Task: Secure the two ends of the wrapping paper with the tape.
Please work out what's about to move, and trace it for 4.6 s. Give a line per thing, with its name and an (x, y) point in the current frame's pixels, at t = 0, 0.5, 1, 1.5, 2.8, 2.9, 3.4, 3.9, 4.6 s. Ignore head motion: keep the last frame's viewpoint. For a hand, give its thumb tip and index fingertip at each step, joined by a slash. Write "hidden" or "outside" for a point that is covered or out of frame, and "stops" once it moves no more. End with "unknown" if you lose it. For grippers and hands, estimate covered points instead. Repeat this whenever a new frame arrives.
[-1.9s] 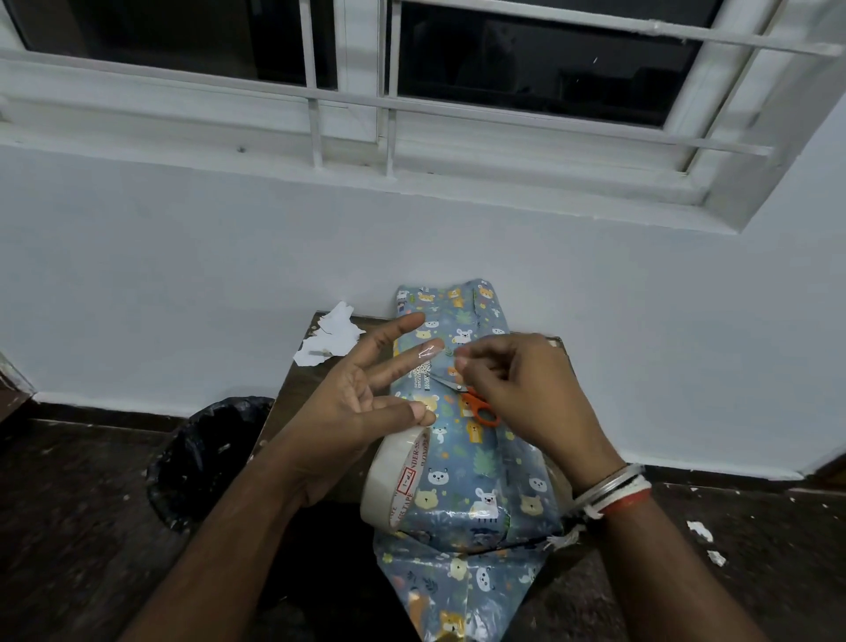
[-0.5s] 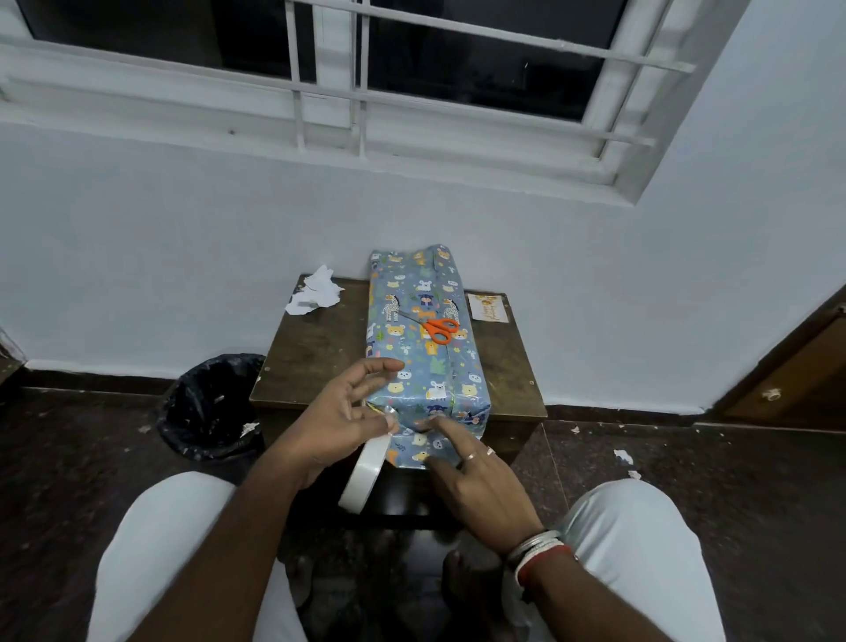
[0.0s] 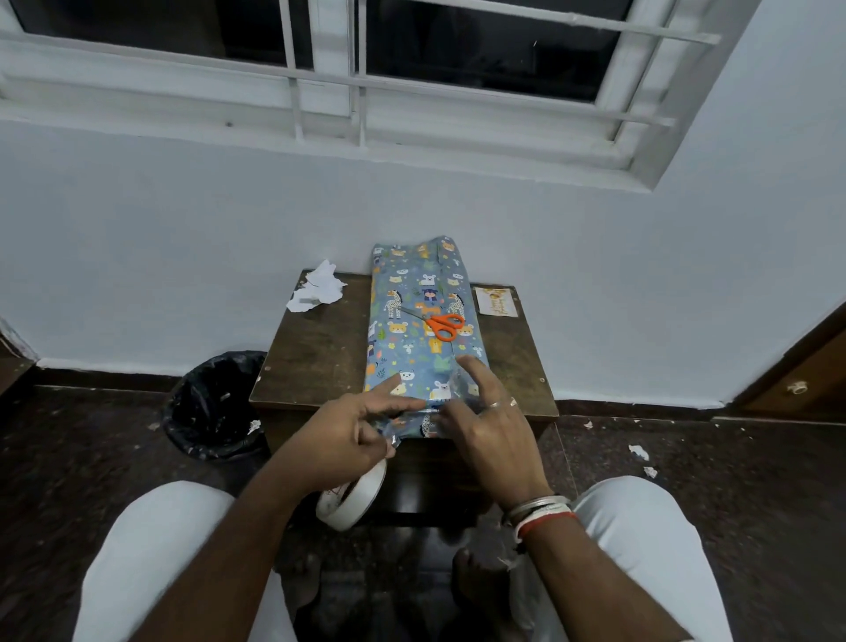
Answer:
roll of clear tape: (353, 496) (357, 521) (363, 522) (365, 522) (375, 497) (386, 484) (410, 464) (401, 447) (405, 446)
left hand: (384, 443)/(424, 403) (386, 448)/(431, 399) (390, 449)/(430, 393) (392, 453)/(427, 393) (399, 439)/(415, 399) (406, 426)/(405, 392) (427, 405)/(410, 389) (425, 394)/(411, 369) (433, 392)/(414, 346)
right hand: (442, 417)/(458, 416) (447, 401)/(462, 378) (441, 412)/(460, 380) (438, 418)/(439, 383) (447, 403)/(448, 401) (448, 402)/(446, 398) (427, 405)/(425, 405) (421, 371)/(420, 375) (439, 358)/(436, 362)

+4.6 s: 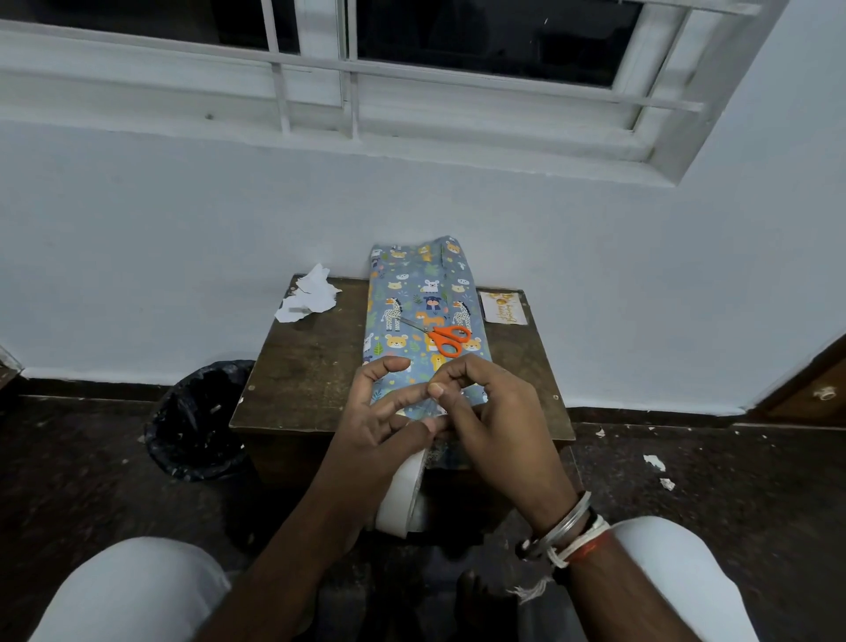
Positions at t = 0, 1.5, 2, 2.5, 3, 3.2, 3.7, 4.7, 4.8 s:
roll of clear tape: (400, 492) (356, 455) (373, 467) (372, 473) (368, 476) (362, 473) (346, 471) (339, 490) (338, 496)
orange-handled scissors: (442, 338) (456, 366) (442, 417) (443, 424) (437, 428) (432, 429) (459, 354) (438, 379) (428, 382)
left hand: (433, 427)/(411, 370) (389, 394)/(409, 357) (401, 410)/(416, 368) (402, 418)/(421, 375) (396, 420)/(417, 369) (395, 420)/(413, 359) (379, 415)/(385, 327) (378, 433)/(381, 329) (382, 437)/(385, 330)
right hand: (440, 384)/(437, 389) (443, 390)/(445, 399) (438, 439)/(440, 453) (444, 449)/(443, 456) (438, 454)/(444, 460) (429, 454)/(430, 454) (457, 354)/(474, 360) (433, 355)/(432, 356) (405, 340)/(398, 347)

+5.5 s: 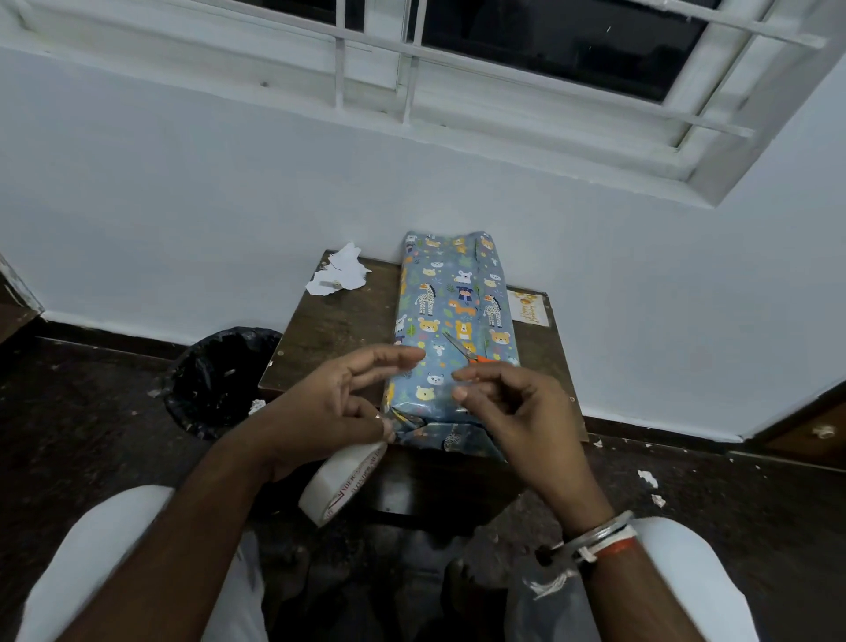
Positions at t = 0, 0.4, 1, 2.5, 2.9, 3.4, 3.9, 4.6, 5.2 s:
roll of clear tape: (342, 482) (347, 484) (343, 486) (381, 481) (411, 464) (435, 445) (434, 452) (430, 448) (416, 430)
left hand: (391, 434)/(424, 363) (385, 436)/(430, 382) (383, 436)/(423, 386) (427, 434)/(430, 371) (441, 404)/(433, 366) (474, 404)/(458, 366) (474, 396)/(462, 336) (468, 397)/(456, 333) (459, 370)/(453, 320)
right hand: (458, 400)/(455, 393) (444, 434)/(442, 431) (443, 428)/(442, 425) (464, 395)/(455, 386) (438, 387)/(437, 395) (455, 368)/(457, 377) (477, 350)/(474, 355) (468, 351)/(465, 355) (486, 366)/(489, 349)

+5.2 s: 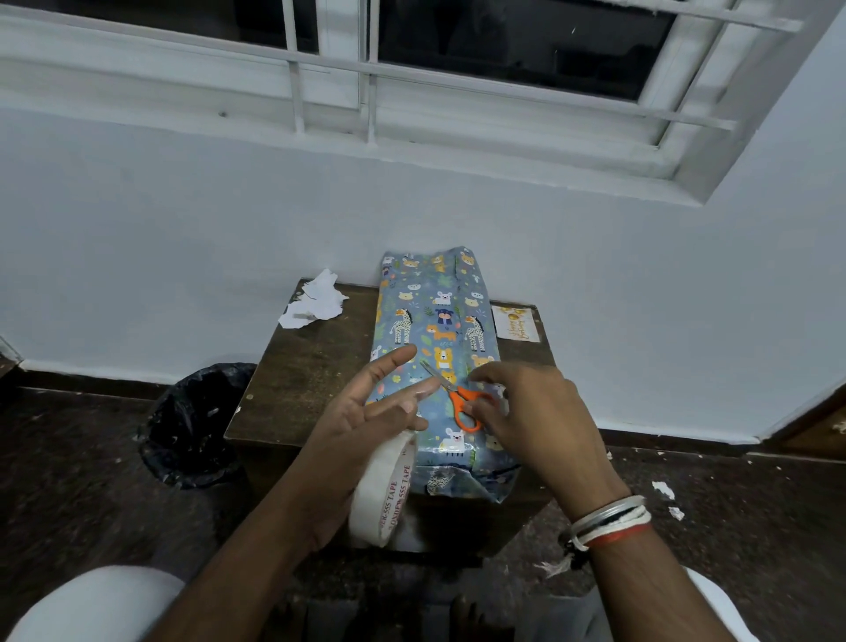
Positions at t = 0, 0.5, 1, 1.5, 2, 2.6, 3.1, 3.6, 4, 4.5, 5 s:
roll of clear tape: (383, 487) (368, 490) (375, 503) (376, 520) (372, 525) (355, 512) (362, 518) (369, 517) (379, 530) (374, 554) (367, 595)
orange-handled scissors: (459, 398) (477, 394) (466, 461) (464, 476) (464, 483) (483, 386) (460, 392) (459, 396) stops
left hand: (428, 414)/(422, 355) (400, 422)/(426, 380) (409, 438)/(429, 390) (412, 452)/(438, 406) (410, 458)/(439, 400) (397, 444)/(409, 358) (400, 452)/(412, 362) (410, 451)/(419, 352) (430, 465)/(434, 358) (424, 489)/(452, 414) (418, 509)/(475, 467)
right hand: (466, 400)/(469, 380) (470, 416)/(481, 394) (464, 477)/(461, 504) (463, 495)/(459, 508) (461, 504)/(462, 514) (479, 396)/(491, 382) (478, 389)/(473, 375) (440, 369)/(439, 368) (435, 385)/(453, 372) (496, 428)/(524, 394) (484, 485)/(516, 452)

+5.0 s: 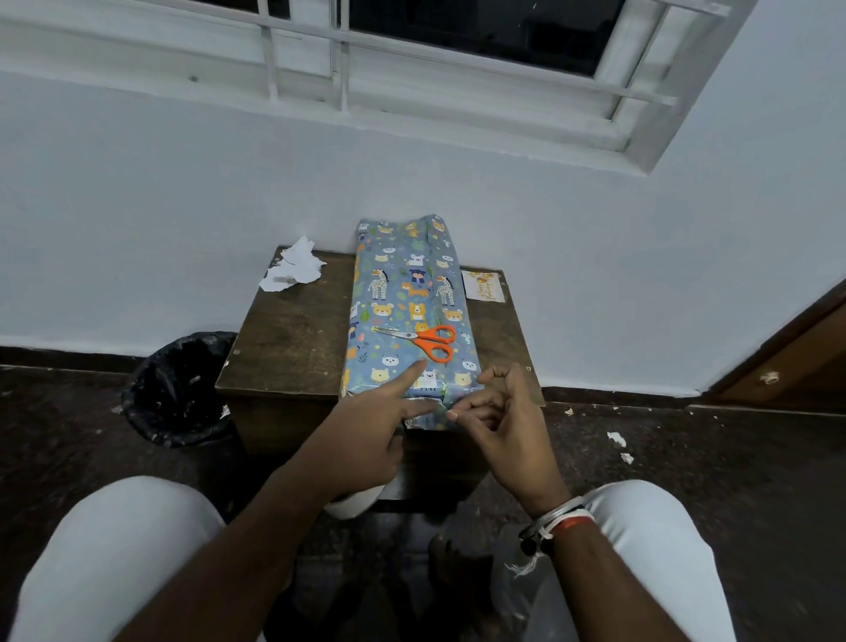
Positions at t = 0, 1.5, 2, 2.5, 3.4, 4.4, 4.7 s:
roll of clear tape: (354, 503) (392, 453) (394, 450) (387, 450) (347, 422) (347, 429) (348, 434)
orange-handled scissors: (426, 340) (426, 340) (426, 340) (426, 340) (422, 335) (429, 385) (430, 387)
left hand: (396, 434)/(445, 399) (420, 396)/(401, 373) (425, 396)/(409, 366) (414, 394)/(394, 342) (380, 365)/(384, 314) (381, 378)/(399, 339) (387, 386)/(405, 341)
right hand: (453, 413)/(480, 383) (418, 388)/(412, 384) (415, 374)/(414, 380) (418, 354)/(416, 355) (427, 336)/(427, 322) (423, 404)/(425, 419) (426, 412)/(426, 418)

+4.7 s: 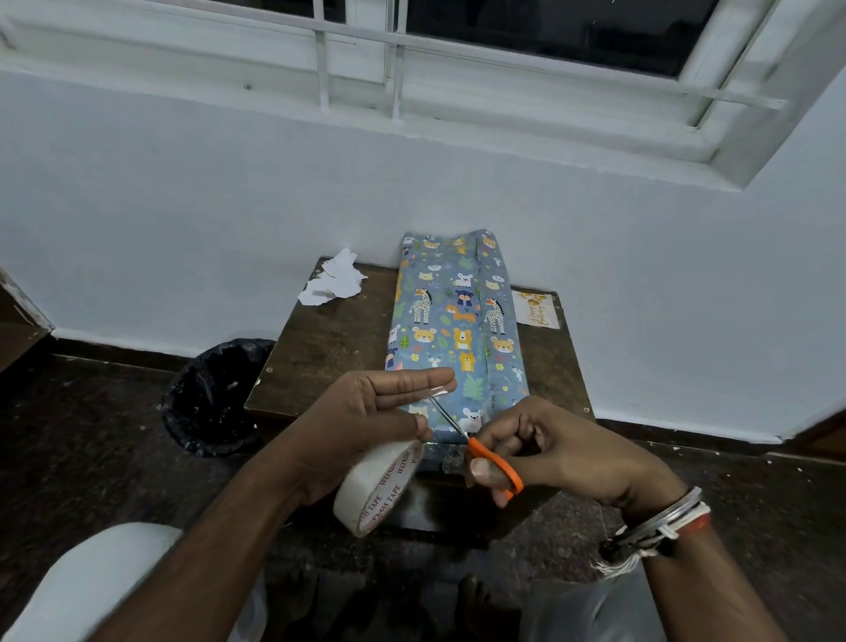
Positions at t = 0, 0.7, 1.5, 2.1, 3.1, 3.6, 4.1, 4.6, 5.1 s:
roll of clear tape: (378, 486) (378, 491) (378, 492) (375, 491) (375, 497) (376, 495) (366, 491) (355, 480) (345, 494)
orange-handled scissors: (480, 450) (479, 454) (480, 453) (479, 453) (478, 454) (480, 456) (480, 460) (477, 377) (476, 370)
left hand: (426, 431)/(449, 379) (425, 435)/(454, 388) (423, 431)/(452, 383) (423, 435)/(450, 380) (423, 437)/(454, 391) (424, 436)/(453, 388) (412, 432)/(443, 376) (404, 426)/(424, 338) (391, 438)/(412, 332)
right hand: (471, 473)/(471, 481) (473, 476)/(475, 485) (470, 480)/(477, 488) (471, 477)/(479, 488) (470, 475)/(477, 489) (473, 480)/(481, 492) (478, 491)/(474, 475) (511, 384)/(506, 390) (419, 368)/(443, 364)

